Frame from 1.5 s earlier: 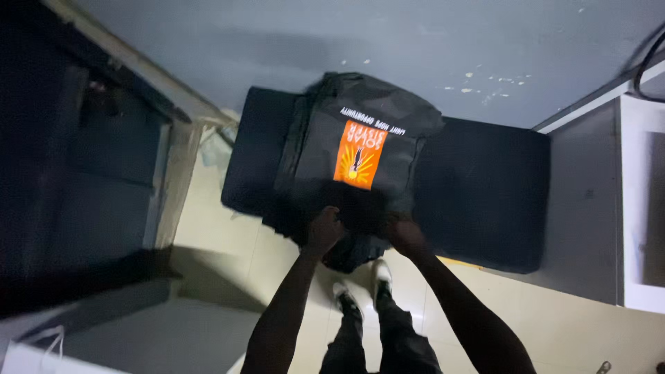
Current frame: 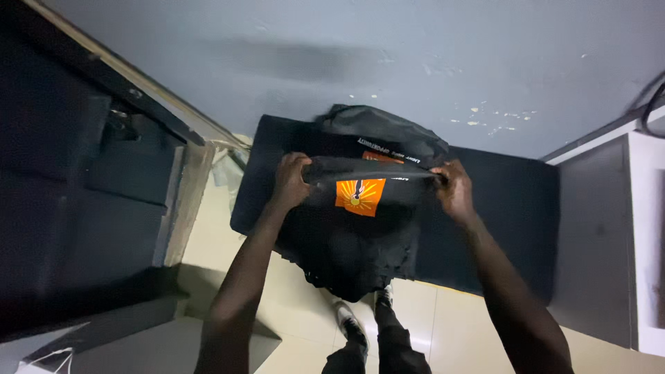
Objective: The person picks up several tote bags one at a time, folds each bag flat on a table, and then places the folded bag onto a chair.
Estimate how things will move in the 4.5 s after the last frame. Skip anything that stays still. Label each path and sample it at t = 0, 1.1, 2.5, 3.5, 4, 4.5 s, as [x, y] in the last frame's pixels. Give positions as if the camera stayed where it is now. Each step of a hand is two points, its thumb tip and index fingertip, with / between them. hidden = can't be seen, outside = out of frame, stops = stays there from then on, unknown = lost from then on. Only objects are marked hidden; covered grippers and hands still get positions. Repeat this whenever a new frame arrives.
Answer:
black tote bag with orange logo: [364, 203] [353, 217] outside outside outside outside
left hand: [317, 182]/[310, 164] [289, 208]/[274, 192] outside outside outside outside
right hand: [435, 178]/[432, 171] [418, 189]/[421, 166] [168, 304]/[172, 270] outside outside outside

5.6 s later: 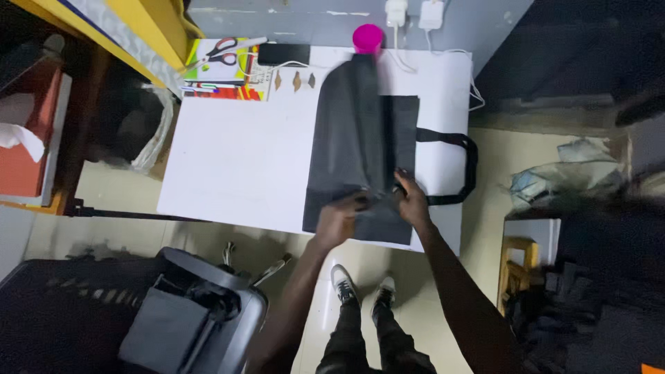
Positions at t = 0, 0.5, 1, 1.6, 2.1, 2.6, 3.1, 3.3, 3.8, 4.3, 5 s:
black tote bag with orange logo: [359, 156] [377, 161] [371, 164] [369, 176] [378, 187] [375, 190] [375, 171] [376, 171] [367, 173] stops
left hand: [362, 211]/[372, 204] [382, 216]/[379, 193] [361, 213]/[342, 184] [340, 208]/[337, 192] [322, 243]/[339, 207] [328, 211]/[328, 211] [327, 199]/[328, 189] [328, 188]/[324, 201] [333, 191]/[324, 202] [357, 169]/[334, 147] [345, 171]/[319, 151]
right hand: [396, 186]/[395, 169] [409, 183]/[427, 160] [378, 185]/[403, 167] [398, 181]/[391, 167] [411, 232]/[402, 202] [414, 241]/[407, 221] [417, 182]/[415, 185] [416, 177]/[419, 181] [372, 167]/[384, 142] [371, 169]/[381, 143] [381, 161]/[397, 140]

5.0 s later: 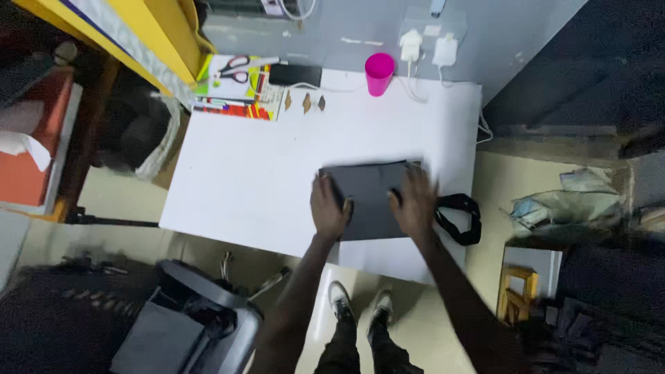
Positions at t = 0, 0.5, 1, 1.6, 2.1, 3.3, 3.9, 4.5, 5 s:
black tote bag with orange logo: [373, 201] [362, 224] [282, 280] [160, 334] stops
left hand: [350, 196]/[325, 174] [316, 211]/[316, 220] [234, 287]/[246, 288] [111, 372]/[119, 369] [150, 341]/[127, 343] [213, 331]/[213, 326] outside outside outside
right hand: [388, 190]/[404, 169] [397, 202]/[407, 210] [294, 256]/[312, 248] [170, 297]/[189, 281] [164, 324]/[162, 295] [222, 326]/[219, 306] outside outside outside

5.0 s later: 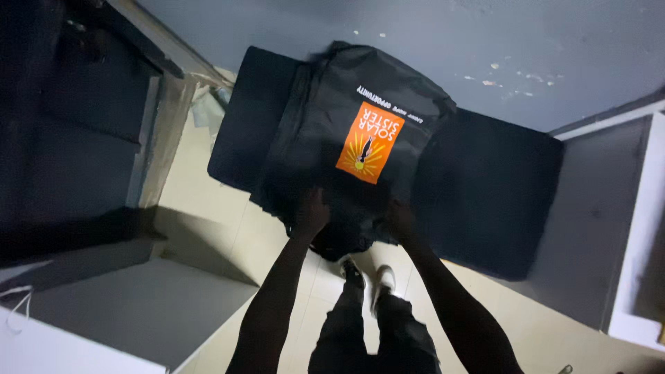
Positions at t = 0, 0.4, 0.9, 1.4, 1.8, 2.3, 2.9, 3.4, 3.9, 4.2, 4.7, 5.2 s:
black tote bag with orange logo: [369, 145] [365, 152] [357, 162] [360, 186] [362, 174] [359, 169] [309, 210] [220, 313] outside outside outside outside
left hand: [326, 204]/[321, 188] [302, 185]/[288, 164] [291, 202]/[291, 198] [299, 195]/[293, 181] [313, 158]/[301, 154] [280, 136]/[269, 136] [176, 226]/[186, 230] outside outside outside outside outside
right hand: [385, 209]/[386, 204] [389, 194]/[396, 193] [388, 185]/[400, 191] [403, 191]/[410, 191] [400, 161]/[404, 166] [423, 133]/[423, 129] [343, 115]/[357, 126] [227, 219]/[230, 219] outside outside/[127, 372] [115, 373]/outside outside

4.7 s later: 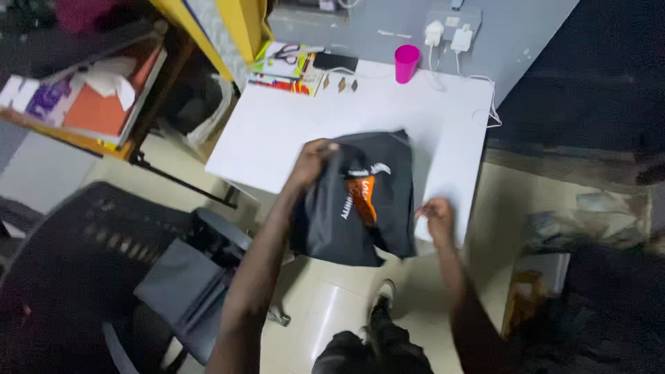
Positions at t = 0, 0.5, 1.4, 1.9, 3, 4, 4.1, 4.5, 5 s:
black tote bag with orange logo: [359, 199] [350, 193] [357, 163] [361, 163] [372, 156] [389, 170] [390, 169] [392, 171] [390, 177]
left hand: [337, 149]/[338, 153] [294, 135]/[291, 144] [286, 162]/[267, 160] [284, 172]/[267, 174] [365, 171]/[363, 169] [369, 173]/[363, 163] [356, 176]/[339, 158] [355, 174]/[341, 160] [334, 201]/[351, 178]
right hand: [424, 208]/[425, 204] [393, 165]/[396, 159] [381, 173]/[396, 152] [374, 184]/[390, 166] [393, 175]/[392, 165] [422, 179]/[423, 180] [426, 177]/[430, 178] [440, 175]/[442, 174] [430, 183]/[423, 180]

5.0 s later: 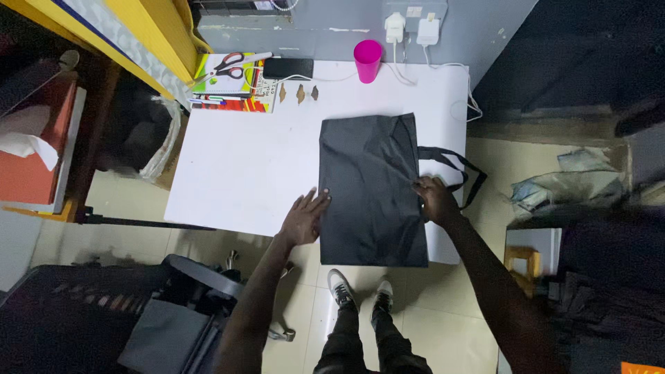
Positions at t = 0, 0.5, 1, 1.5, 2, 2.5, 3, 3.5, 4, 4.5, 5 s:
black tote bag with orange logo: [372, 191] [371, 200] [364, 203] [360, 182] [362, 185] [363, 192] [372, 189] [373, 184] [375, 188] [356, 208] [307, 234]
left hand: [317, 226]/[330, 198] [325, 247]/[331, 216] [317, 221]/[319, 209] [317, 197]/[312, 205] [317, 197]/[317, 192] [328, 192]/[312, 170] [359, 181]/[350, 155] [360, 177]/[354, 153] [341, 163]/[324, 156] [308, 179]/[308, 189] [254, 228]/[256, 242]
right hand: [416, 192]/[407, 189] [423, 205]/[412, 197] [416, 248]/[406, 226] [398, 201]/[406, 204] [413, 173]/[415, 171] [397, 159]/[406, 151] [370, 176]/[389, 153] [372, 175]/[392, 153] [396, 180]/[432, 182] [391, 183]/[398, 197] [326, 196]/[347, 190]

